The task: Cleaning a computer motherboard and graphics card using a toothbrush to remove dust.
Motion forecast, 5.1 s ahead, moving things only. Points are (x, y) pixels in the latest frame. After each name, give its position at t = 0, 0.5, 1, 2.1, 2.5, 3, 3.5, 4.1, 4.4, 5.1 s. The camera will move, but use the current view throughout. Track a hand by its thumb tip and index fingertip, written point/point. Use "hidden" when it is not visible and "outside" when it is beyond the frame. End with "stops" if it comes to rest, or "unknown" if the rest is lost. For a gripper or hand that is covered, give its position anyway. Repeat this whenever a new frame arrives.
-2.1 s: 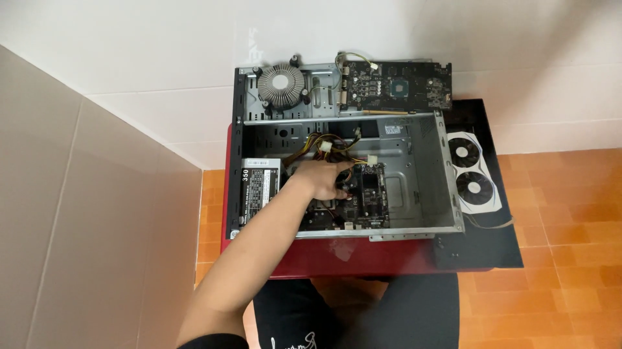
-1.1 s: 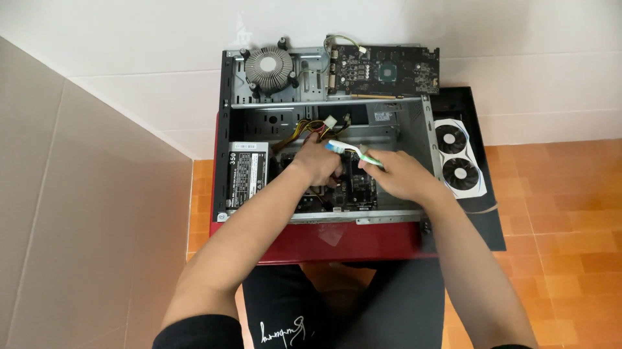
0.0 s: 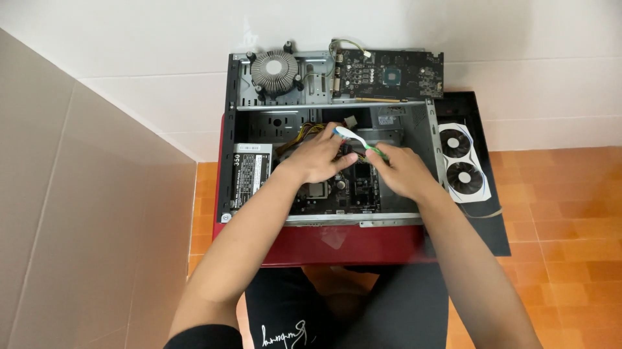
left hand: (352, 155)/(343, 139) (342, 144)/(333, 127) (339, 139)/(326, 125) (328, 138)/(319, 141) (325, 138)/(322, 135) (326, 140)/(324, 134) (325, 139)/(322, 134) (327, 139)/(323, 132) (326, 138)/(324, 136) (325, 141)/(321, 141)

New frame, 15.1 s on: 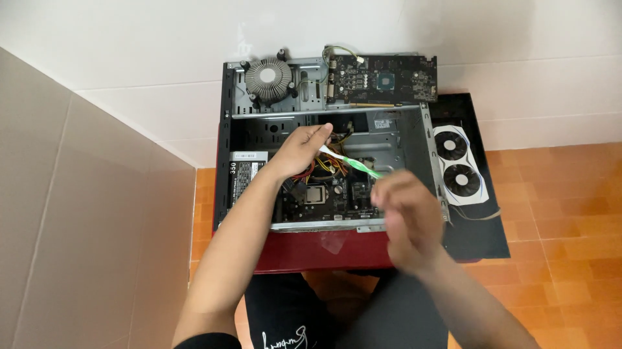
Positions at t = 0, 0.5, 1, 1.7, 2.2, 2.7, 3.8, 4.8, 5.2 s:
green and white toothbrush: (353, 163) (354, 164) (351, 162) (350, 158) (359, 143) (357, 146) (363, 140) stops
left hand: (327, 125)/(324, 151) (325, 125)/(322, 153) (325, 127)/(318, 154) (320, 123)/(319, 149) (315, 123)/(325, 132) (324, 138)/(315, 146) stops

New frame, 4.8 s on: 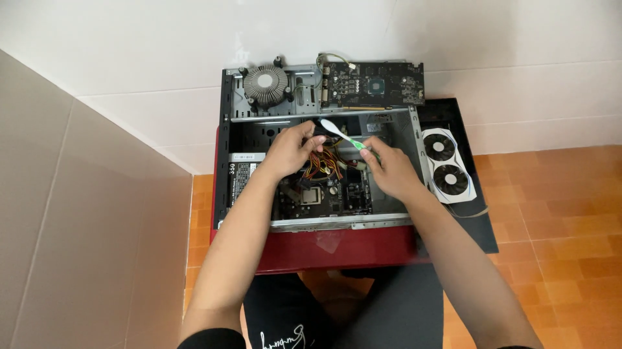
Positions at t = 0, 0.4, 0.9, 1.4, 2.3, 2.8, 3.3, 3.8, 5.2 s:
left hand: (322, 138)/(314, 147) (322, 139)/(311, 148) (323, 141)/(313, 148) (320, 139)/(312, 150) (322, 142)/(311, 145) (318, 138)/(322, 131) (313, 136)/(321, 144) stops

